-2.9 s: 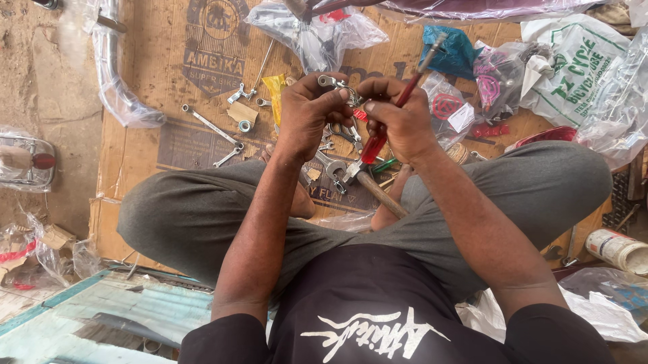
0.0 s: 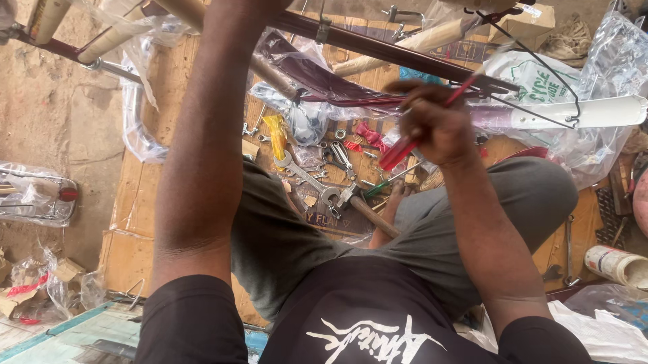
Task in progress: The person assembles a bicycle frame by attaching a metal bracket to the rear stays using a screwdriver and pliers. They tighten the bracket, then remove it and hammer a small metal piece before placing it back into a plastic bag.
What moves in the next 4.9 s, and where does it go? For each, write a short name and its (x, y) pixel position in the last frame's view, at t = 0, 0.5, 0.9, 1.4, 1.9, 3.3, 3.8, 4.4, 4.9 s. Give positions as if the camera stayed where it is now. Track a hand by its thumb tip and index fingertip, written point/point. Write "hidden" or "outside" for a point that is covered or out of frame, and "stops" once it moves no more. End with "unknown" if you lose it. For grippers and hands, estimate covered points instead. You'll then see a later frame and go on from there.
red-handled screwdriver: (437, 113) (350, 74) (343, 52) (309, 22) (309, 25) (322, 30) (321, 40) (327, 29) (327, 25)
right hand: (416, 104)/(411, 105) (330, 71)/(330, 75) (331, 17)/(329, 30) outside outside outside outside outside outside

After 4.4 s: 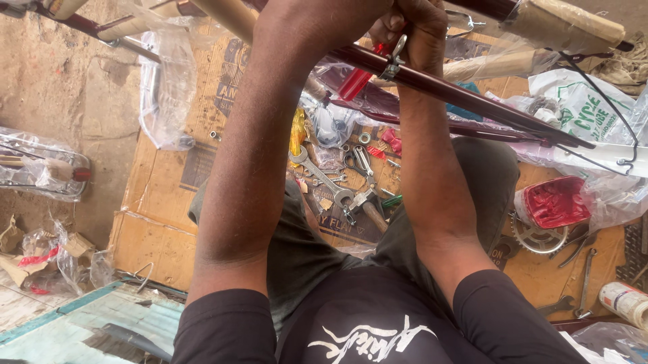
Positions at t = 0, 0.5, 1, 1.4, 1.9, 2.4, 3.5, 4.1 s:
red-handled screwdriver: (377, 53) (379, 49) (377, 45) (377, 45) (376, 53) (378, 50) (397, 55) hidden
right hand: outside/(401, 2) outside/(401, 4) outside/(406, 2) outside/(408, 3) outside/(409, 1) outside/(404, 12) outside/(416, 4) outside/(409, 0)

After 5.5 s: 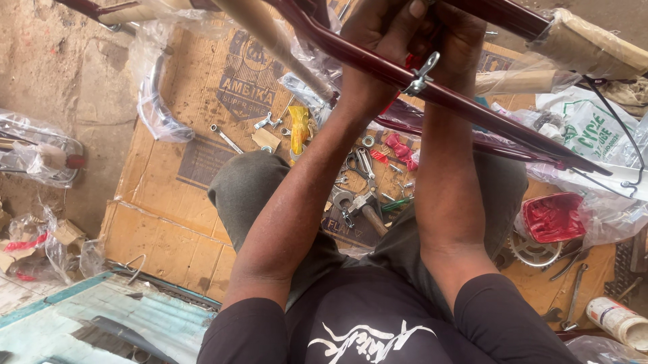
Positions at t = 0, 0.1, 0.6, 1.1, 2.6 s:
metal clamp bracket: hidden hidden hidden (437, 2) (455, 3)
left hand: (416, 5)/outside (418, 5)/(425, 2) (423, 9)/outside (426, 14)/outside (433, 17)/(438, 3)

